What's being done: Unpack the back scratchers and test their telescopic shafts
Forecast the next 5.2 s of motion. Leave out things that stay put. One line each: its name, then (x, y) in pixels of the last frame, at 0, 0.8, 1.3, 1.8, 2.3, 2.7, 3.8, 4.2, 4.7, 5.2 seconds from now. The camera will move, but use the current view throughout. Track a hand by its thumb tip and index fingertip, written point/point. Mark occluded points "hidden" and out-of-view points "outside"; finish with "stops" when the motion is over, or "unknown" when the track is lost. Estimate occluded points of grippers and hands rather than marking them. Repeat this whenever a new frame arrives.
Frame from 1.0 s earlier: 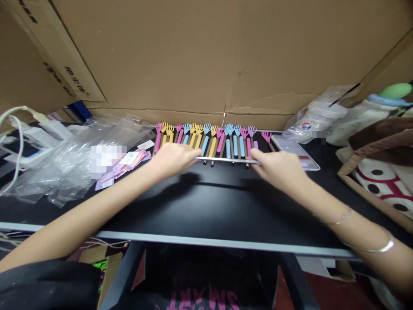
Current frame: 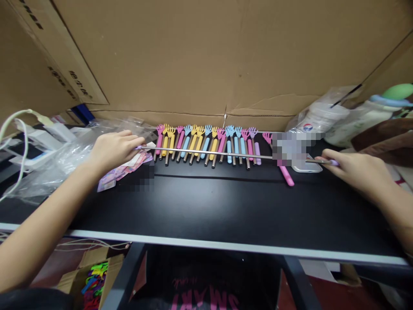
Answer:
purple telescopic back scratcher: (237, 155) (231, 164) (230, 173) (225, 169) (230, 154) (233, 159) (228, 171) (230, 162) (229, 156) (229, 162)
left hand: (139, 145)/(138, 145) (180, 163)/(179, 163) (212, 171)/(210, 172) (214, 169)/(208, 168) (192, 154)/(186, 153) (171, 160)/(167, 157) (216, 173)/(216, 169) (168, 161)/(168, 159) (161, 148)/(162, 146) (176, 152)/(172, 151)
right hand: (322, 164)/(327, 163) (282, 163)/(287, 164) (242, 171)/(245, 170) (233, 171)/(240, 171) (272, 161)/(282, 163) (296, 167)/(300, 168) (240, 173)/(241, 174) unknown

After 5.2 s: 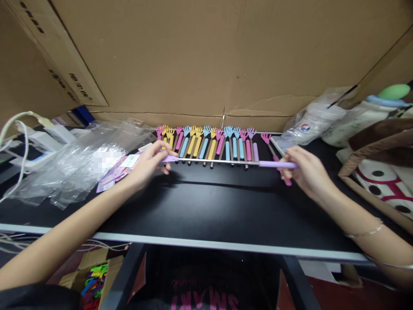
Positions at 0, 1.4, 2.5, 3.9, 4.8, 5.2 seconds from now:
purple telescopic back scratcher: (227, 162) (224, 152) (226, 152) (226, 164) (257, 147) (281, 145)
left hand: (174, 152)/(170, 152) (159, 141)/(155, 142) (170, 146)/(166, 143) (198, 168)/(198, 159) (198, 173)/(201, 168) (197, 171)/(201, 169)
right hand: (282, 149)/(287, 158) (295, 148)/(306, 150) (291, 151)/(298, 157) (257, 165)/(251, 165) (269, 158)/(266, 154) (278, 147)/(276, 143)

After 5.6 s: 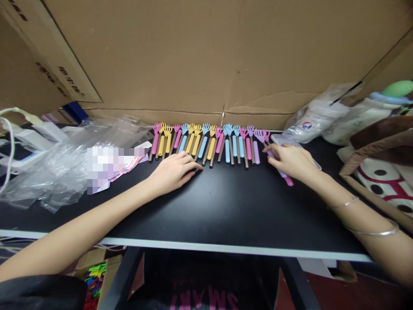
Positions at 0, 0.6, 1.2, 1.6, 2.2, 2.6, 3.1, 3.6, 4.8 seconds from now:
purple telescopic back scratcher: (270, 152) (268, 152) (272, 153) (272, 153) (272, 153) (270, 149) (266, 142) stops
pink telescopic back scratcher: (279, 158) (281, 159) (282, 158) (282, 158) (280, 156) (278, 155) (270, 140) stops
right hand: (270, 156)/(265, 150) (267, 154)/(264, 152) (277, 149)/(273, 148) (281, 163)/(278, 159) (282, 166)/(279, 158) (266, 156)/(264, 151) (256, 154)/(258, 155) (252, 153)/(257, 148) (260, 153)/(257, 145)

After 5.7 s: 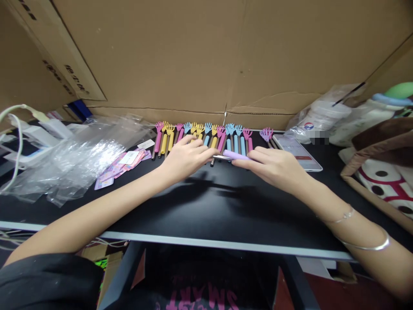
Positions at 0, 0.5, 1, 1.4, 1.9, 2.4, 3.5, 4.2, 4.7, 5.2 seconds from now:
purple telescopic back scratcher: (223, 154) (227, 153) (225, 155) (223, 153) (222, 158) (222, 154) (222, 157) (221, 161) stops
left hand: (212, 158)/(215, 152) (197, 154)/(200, 149) (197, 155)/(198, 151) (195, 154)/(196, 149) (194, 157)/(198, 151) (195, 156)/(199, 148) (197, 157)/(197, 151) (200, 158)/(193, 155) (197, 166)/(192, 170) (199, 164)/(189, 162)
right hand: (247, 164)/(233, 162) (265, 154)/(259, 149) (259, 162)/(256, 159) (256, 160)/(253, 158) (253, 165)/(248, 162) (252, 162)/(247, 160) (253, 162)/(250, 157) (249, 165)/(248, 174) (247, 168)/(249, 166) (247, 167)/(247, 162)

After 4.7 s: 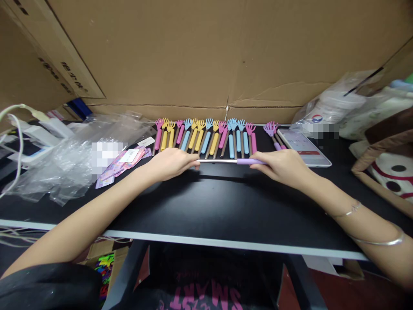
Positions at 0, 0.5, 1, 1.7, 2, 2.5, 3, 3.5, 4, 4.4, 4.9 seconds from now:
left hand: (198, 163)/(193, 167) (200, 161)/(190, 159) (202, 160)/(191, 158) (202, 164)/(197, 167) (203, 164)/(196, 166) (205, 159)/(194, 158) (205, 156)/(195, 155) (204, 166)/(194, 166) (204, 169)/(195, 174) (204, 165)/(194, 165) (206, 165)/(192, 164)
right hand: (250, 165)/(252, 162) (250, 164)/(251, 158) (250, 165)/(246, 170) (250, 164)/(254, 161) (251, 165)/(255, 160) (249, 166)/(249, 169) (247, 168)/(254, 172) (249, 166)/(258, 165) (248, 168)/(258, 166) (250, 165)/(258, 164) (248, 169)/(256, 176)

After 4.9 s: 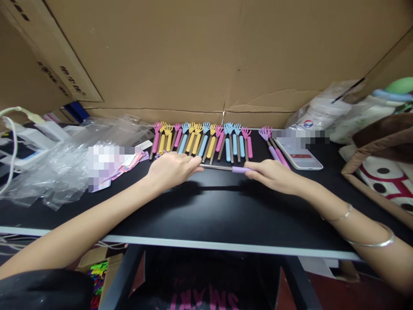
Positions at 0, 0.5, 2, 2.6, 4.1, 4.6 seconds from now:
left hand: (202, 168)/(189, 167) (203, 168)/(191, 167) (204, 162)/(201, 162) (204, 162)/(205, 158) (203, 171)/(197, 176) (205, 169)/(198, 169)
right hand: (244, 172)/(251, 178) (242, 175)/(252, 183) (241, 169)/(245, 166) (241, 169)/(241, 168) stops

